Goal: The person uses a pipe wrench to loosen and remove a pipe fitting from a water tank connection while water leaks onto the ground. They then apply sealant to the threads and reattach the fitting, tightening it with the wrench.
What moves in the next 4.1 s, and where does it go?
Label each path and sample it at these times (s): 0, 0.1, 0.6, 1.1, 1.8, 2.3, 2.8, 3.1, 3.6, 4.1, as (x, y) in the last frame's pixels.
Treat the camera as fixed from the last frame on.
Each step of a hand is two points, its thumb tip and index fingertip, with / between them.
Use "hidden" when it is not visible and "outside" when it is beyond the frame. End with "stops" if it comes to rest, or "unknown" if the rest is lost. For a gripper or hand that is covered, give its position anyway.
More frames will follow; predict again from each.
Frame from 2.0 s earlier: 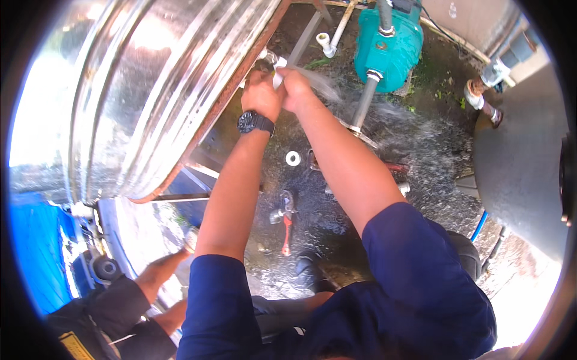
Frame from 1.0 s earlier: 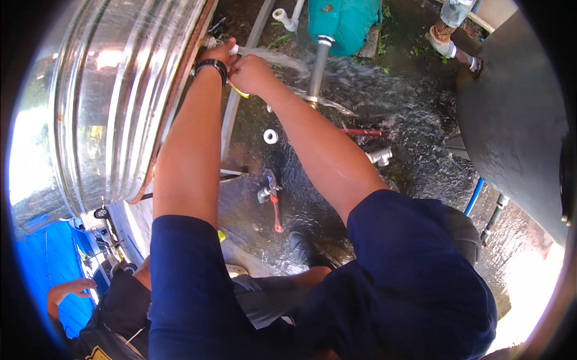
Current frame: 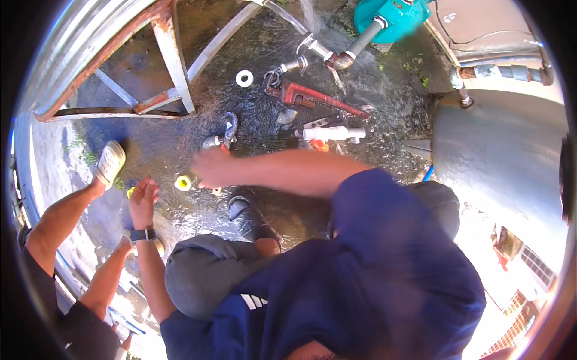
white valve with red handle and metal elbow: (332, 134) (332, 134) (326, 137) (376, 6) outside outside outside outside outside outside
left hand: (154, 181)/(152, 177) (167, 180)/(166, 178) (239, 120)/(238, 118) (272, 10)/(265, 5) outside outside outside (294, 1)/outside outside outside
right hand: (206, 184)/(206, 169) (249, 164)/(254, 152) (344, 147)/(345, 136) (342, 6)/(339, 20) outside outside outside outside outside/(319, 7) outside/(312, 1)

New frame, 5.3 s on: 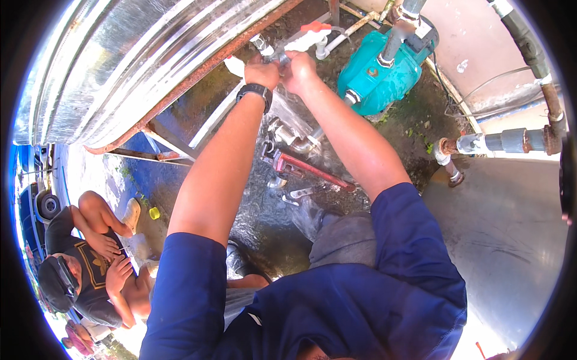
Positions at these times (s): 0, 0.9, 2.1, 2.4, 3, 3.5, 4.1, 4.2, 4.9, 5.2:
white valve with red handle and metal elbow: (301, 42) (294, 38) (269, 52) (260, 56) (267, 51) (316, 43) (250, 144) (241, 169) (212, 194) (212, 185)
small wrench with orange-red handle: (225, 211) (225, 211) (225, 211) (225, 211) (225, 211) (225, 211) (225, 211) (225, 211) (229, 206) (248, 205)
left hand: (276, 60)/(261, 56) (278, 58)/(261, 59) (270, 66)/(279, 60) (270, 68)/(285, 65) (276, 70)/(289, 64) (286, 73)/(285, 81) (217, 197)/(225, 180) (225, 209)/(228, 185) (214, 217)/(209, 208) (205, 205)/(205, 198)
right hand: (287, 52)/(284, 50) (283, 49)/(282, 45) (279, 49)/(273, 55) (282, 47)/(276, 53) (284, 51)/(281, 55) (301, 60)/(305, 55) (239, 168)/(241, 157) (234, 189)/(235, 180) (229, 200)/(241, 205) (241, 198)/(250, 199)

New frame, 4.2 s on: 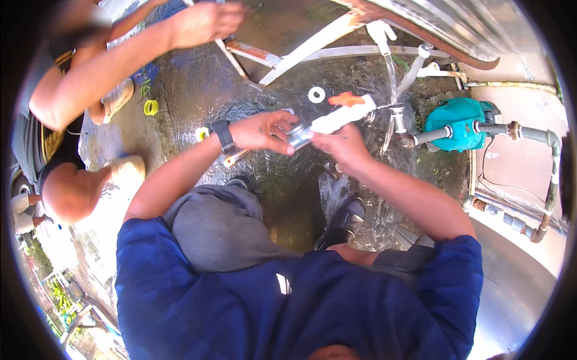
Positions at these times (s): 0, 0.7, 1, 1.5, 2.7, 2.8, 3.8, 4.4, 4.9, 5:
white valve with red handle and metal elbow: (334, 120) (247, 119) (258, 111) (286, 115) (271, 127) (273, 127) (286, 119) (301, 118) (314, 126) (314, 126)
small wrench with orange-red handle: (239, 156) (259, 142) (292, 153) (279, 146) hidden hidden (285, 159) (291, 161) (293, 166) (292, 167)
dark steel adjustable wrench: (347, 170) (347, 170) (347, 170) (347, 170) (347, 170) (347, 170) (360, 173) (309, 115) (344, 131) (345, 129)
left hand: (293, 149)/(298, 124) (236, 146)/(232, 133) (238, 128)/(238, 120) (264, 131)/(263, 120) (269, 155)/(264, 143) (269, 157)/(265, 144) (285, 145)/(268, 132) (298, 146)/(283, 129) (307, 155)/(296, 129) (308, 155)/(296, 129)
right hand: (312, 134)/(314, 124) (259, 135)/(267, 147) (282, 142)/(287, 147) (272, 150)/(282, 156) (263, 160)/(260, 148) (263, 161)/(262, 148) (366, 179)/(365, 173) (313, 124)/(329, 129) (328, 140)/(352, 145) (330, 139)/(352, 145)

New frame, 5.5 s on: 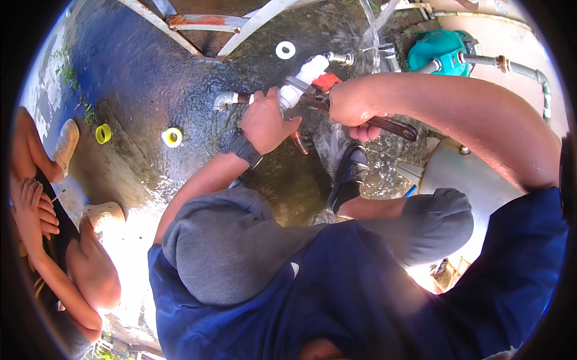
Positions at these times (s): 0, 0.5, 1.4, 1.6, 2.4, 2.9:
white valve with red handle and metal elbow: (298, 85) (288, 82) (283, 83) (274, 83) (308, 83) (306, 79)
small wrench with orange-red handle: (296, 138) (290, 133) (289, 131) (285, 130) (302, 138) (298, 139)
dark steel adjustable wrench: (347, 109) (314, 100) (304, 107) (289, 103) (323, 93) (339, 104)
left hand: (295, 121)/(274, 95) (285, 116)/(264, 92) (282, 115)/(263, 88) (276, 111)/(255, 87) (305, 115)/(285, 85) (301, 115)/(278, 90)
right hand: (342, 120)/(354, 133) (322, 130)/(330, 130) (307, 124)/(313, 124) (290, 117)/(295, 113) (343, 92)/(360, 93) (362, 118)/(367, 118)

